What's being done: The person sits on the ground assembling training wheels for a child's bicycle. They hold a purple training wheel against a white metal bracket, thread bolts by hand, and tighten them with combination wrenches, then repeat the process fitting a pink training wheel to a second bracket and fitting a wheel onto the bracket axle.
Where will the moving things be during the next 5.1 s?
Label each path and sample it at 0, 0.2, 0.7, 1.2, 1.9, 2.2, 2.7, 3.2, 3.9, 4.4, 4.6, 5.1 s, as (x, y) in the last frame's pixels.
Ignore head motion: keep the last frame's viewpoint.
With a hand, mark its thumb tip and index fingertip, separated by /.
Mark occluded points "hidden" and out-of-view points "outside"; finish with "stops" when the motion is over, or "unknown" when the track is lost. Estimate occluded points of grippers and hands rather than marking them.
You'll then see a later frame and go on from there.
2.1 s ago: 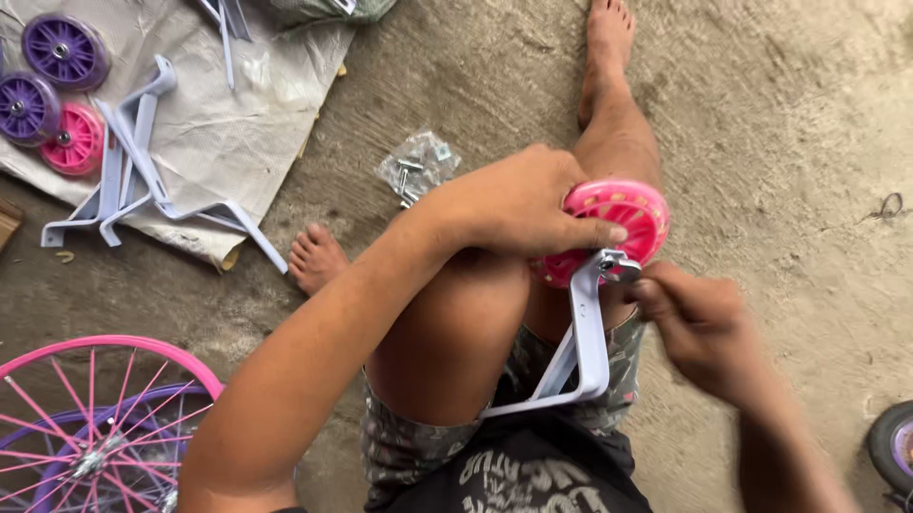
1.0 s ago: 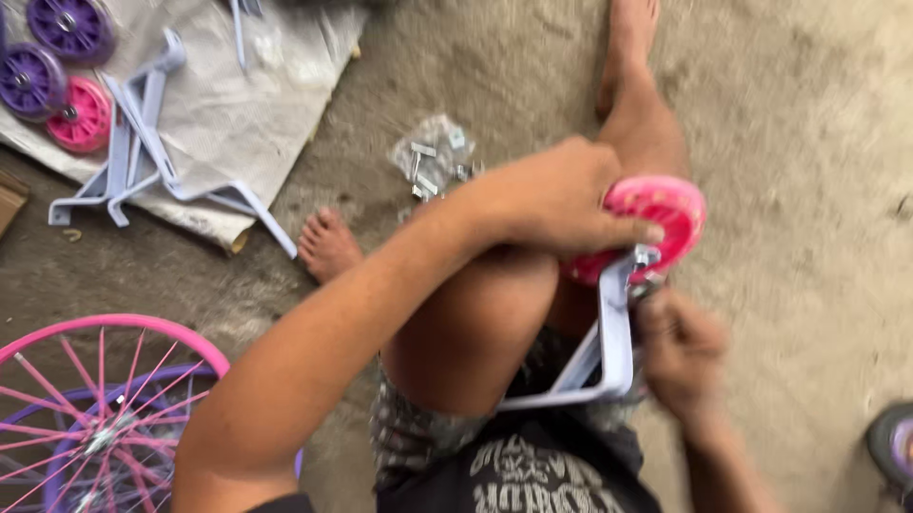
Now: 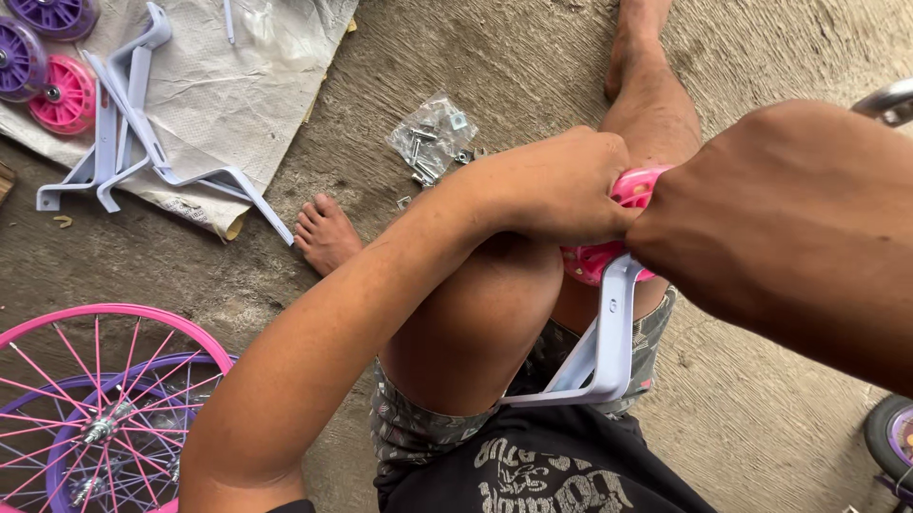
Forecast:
pink training wheel: (616, 221) (637, 220) (645, 212) (644, 213) (648, 209) (646, 206) (629, 202) (646, 211) (646, 207) (646, 216) (649, 220) (655, 220)
white metal bracket: (608, 353) (608, 356) (615, 348) (615, 344) (617, 345) (617, 343) (607, 340) (620, 344) (621, 341) (639, 348) (625, 348) (637, 364)
large combination wrench: (873, 108) (659, 251) (678, 255) (714, 303) (729, 295) (741, 255) (677, 213) (677, 258) (668, 239) (667, 247) (671, 248) (662, 263)
left hand: (646, 226)/(606, 221) (654, 232)/(613, 223) (661, 219)/(592, 214) (665, 224)/(586, 216) (668, 220)/(598, 218) (665, 218)/(589, 215) (656, 214)/(592, 210) (662, 216)/(601, 210) (666, 223)/(596, 211) (666, 231)/(603, 221) (664, 234)/(608, 217) (673, 227)/(616, 219)
right hand: (700, 243)/(725, 247) (694, 257)/(729, 247) (676, 263)/(671, 266) (692, 309)/(681, 301) (756, 334)/(757, 318) (760, 286)/(763, 257) (723, 216)/(759, 176) (676, 284)/(668, 276) (711, 252)/(740, 220) (725, 237)/(790, 236) (717, 263)/(768, 226) (658, 279)/(648, 297)

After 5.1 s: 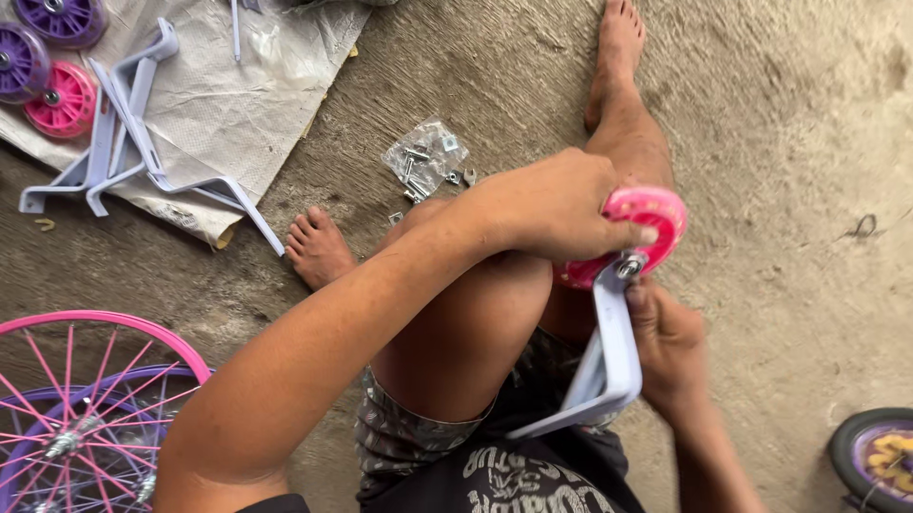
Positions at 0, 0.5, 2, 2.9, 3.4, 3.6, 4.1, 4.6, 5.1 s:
white metal bracket: (613, 368) (610, 346) (602, 354) (607, 355) (621, 352) (615, 352) (617, 359) (607, 369) (628, 349)
large combination wrench: (635, 278) (681, 272) (660, 262) (635, 263) (670, 286) (636, 257) (680, 286) (638, 285) (675, 273)
left hand: (644, 241)/(593, 234) (658, 232)/(598, 231) (646, 224)/(594, 226) (643, 221)/(584, 229) (661, 233)/(616, 223) (658, 233)/(623, 222) (663, 242)/(634, 233) (659, 231)/(632, 224) (657, 233)/(614, 230)
right hand: (632, 291)/(623, 310) (683, 297)/(742, 305) (672, 287)/(711, 289) (640, 275)/(650, 287) (664, 302)/(710, 309) (641, 281)/(684, 281) (686, 305)/(736, 304) (634, 285)/(630, 300) (671, 291)/(727, 298)

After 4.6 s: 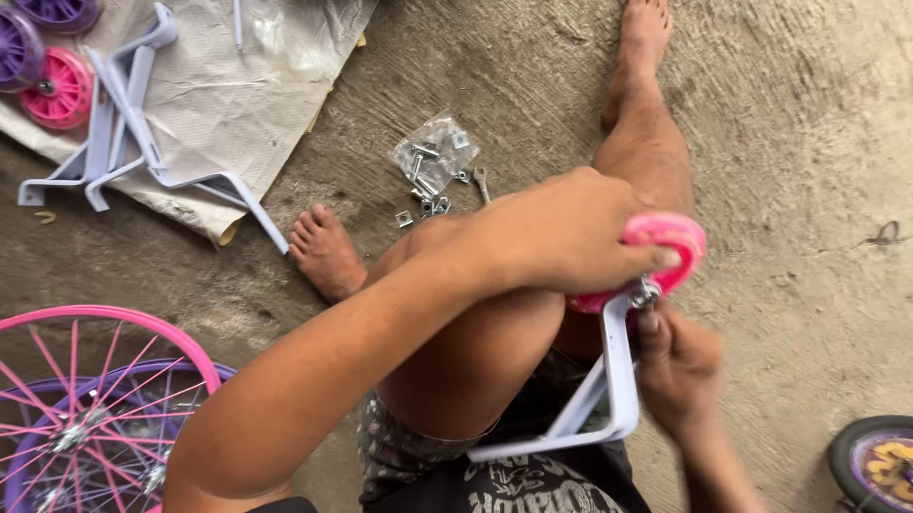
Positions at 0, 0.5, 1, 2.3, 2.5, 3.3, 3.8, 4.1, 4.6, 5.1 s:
pink training wheel: (648, 258) (654, 256) (661, 259) (657, 261) (659, 260) (665, 261) (661, 265) (664, 257) stops
white metal bracket: (613, 396) (637, 375) (618, 390) (607, 378) (613, 383) (635, 385) (617, 395) (633, 378) (615, 396) (655, 377)
large combination wrench: (649, 302) (690, 295) (652, 301) (646, 297) (651, 305) (697, 301) (651, 310) (691, 294) (657, 300) (692, 284)
left hand: (678, 258)/(647, 244) (675, 259)/(628, 248) (680, 266)/(633, 248) (676, 271)/(649, 253) (679, 266)/(647, 246) (678, 266)/(637, 255) (677, 271)/(637, 254) (681, 261)/(645, 250) (674, 267)/(636, 259) (687, 265)/(642, 263)
right hand: (645, 303)/(640, 316) (684, 314)/(743, 324) (648, 310)/(639, 329) (670, 318)/(709, 317) (651, 319)/(676, 316) (694, 319)/(735, 318) (652, 318)/(649, 330) (682, 315)/(735, 326) (660, 299)/(649, 309) (689, 304)/(720, 303)

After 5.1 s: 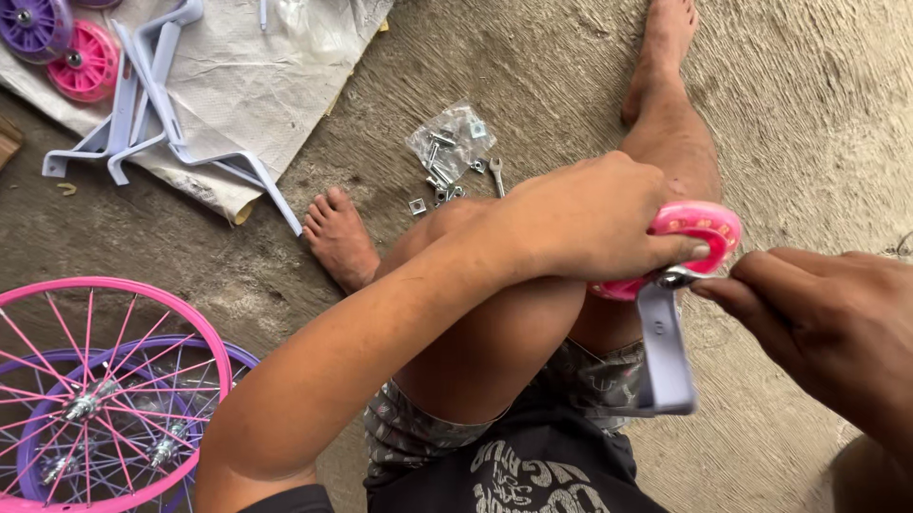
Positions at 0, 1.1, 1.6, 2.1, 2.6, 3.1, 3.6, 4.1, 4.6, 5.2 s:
pink training wheel: (678, 247) (678, 254) (672, 244) (680, 257) (676, 250) (685, 257) (679, 248) (678, 244) (693, 261) (680, 251)
white metal bracket: (665, 368) (623, 390) (654, 373) (622, 388) (663, 378) (638, 385) (644, 376) (658, 384) (637, 397) (667, 388)
large combination wrench: (706, 278) (678, 312) (695, 277) (679, 308) (693, 288) (668, 316) (702, 295) (899, 238) (688, 315) (702, 293)
left hand: (704, 255)/(657, 254) (702, 260)/(642, 249) (692, 249)/(640, 246) (704, 264)/(633, 265) (697, 255)/(651, 254) (704, 264)/(673, 238) (700, 254)/(659, 242) (690, 253)/(655, 244) (705, 266)/(671, 263) (699, 257)/(660, 250)
right hand: (703, 298)/(734, 299) (687, 321)/(695, 328) (705, 306)/(747, 304) (690, 322)/(699, 329) (714, 320)/(776, 320) (675, 332)/(676, 331) (723, 324)/(781, 320) (731, 287)/(769, 300) (691, 324)/(677, 332) (715, 321)/(755, 308)

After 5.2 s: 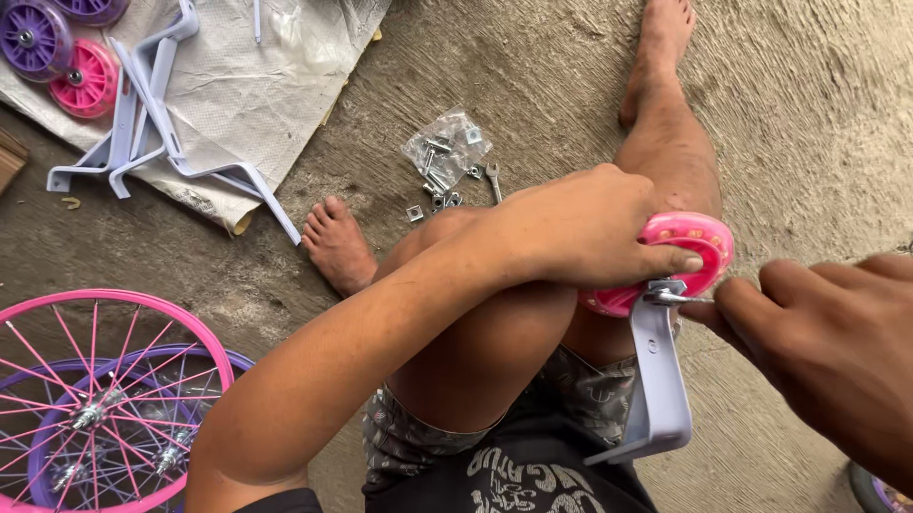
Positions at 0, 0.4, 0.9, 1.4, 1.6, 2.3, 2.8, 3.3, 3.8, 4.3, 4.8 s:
pink training wheel: (671, 259) (662, 259) (678, 257) (684, 263) (680, 259) (689, 259) (689, 257) (671, 254) (692, 262) (677, 253) (681, 263)
white metal bracket: (659, 399) (650, 397) (652, 400) (634, 401) (681, 392) (645, 409) (665, 395) (659, 391) (634, 403) (663, 393) (613, 409)
large combination wrench: (696, 301) (673, 293) (687, 296) (699, 336) (712, 307) (703, 309) (711, 304) (690, 286) (670, 316) (688, 286) (655, 312)
left hand: (689, 265)/(652, 258) (681, 264)/(654, 252) (698, 265)/(666, 255) (697, 268)/(670, 259) (702, 266)/(660, 254) (706, 269)/(661, 261) (702, 259)/(663, 255) (691, 257)/(653, 246) (699, 270)/(666, 263) (697, 257)/(658, 248) (695, 266)/(645, 258)
right hand: (709, 329)/(750, 315) (713, 318)/(723, 288) (700, 312)/(726, 292) (697, 329)/(701, 325) (712, 331)/(743, 319) (696, 315)/(706, 306) (710, 322)/(728, 312) (723, 305)/(745, 277) (672, 330)/(676, 322) (707, 326)/(737, 301) (641, 318)/(638, 308)

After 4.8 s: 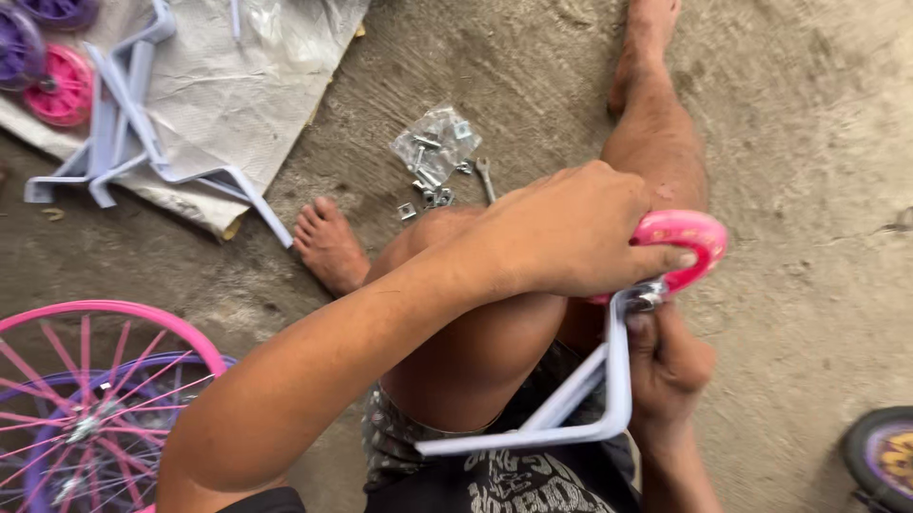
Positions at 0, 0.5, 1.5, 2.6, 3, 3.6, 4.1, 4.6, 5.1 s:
pink training wheel: (669, 252) (665, 241) (648, 248) (607, 248) (640, 250) (648, 238) (609, 147) (638, 73) (629, 189)
white metal bracket: (606, 399) (666, 376) (630, 407) (649, 394) (588, 402) (571, 374) (571, 342) (633, 263) (647, 311)
large combination wrench: (645, 301) (721, 291) (666, 281) (764, 164) (671, 276) (674, 275) (604, 311) (696, 201) (696, 242)
left hand: (682, 255)/(633, 248) (683, 243)/(621, 242) (671, 245)/(611, 250) (628, 241)/(595, 241) (667, 255)/(599, 246) (657, 248)/(596, 244) (646, 211)/(579, 109) (558, 170)/(519, 60) (620, 319)/(612, 100)
right hand: (631, 307)/(628, 297) (721, 316)/(743, 308) (676, 296)/(693, 273) (675, 263)/(730, 241) (655, 291)/(696, 277) (670, 282)/(694, 284) (573, 407)/(563, 287) (654, 251)/(628, 186) (673, 296)/(634, 240)

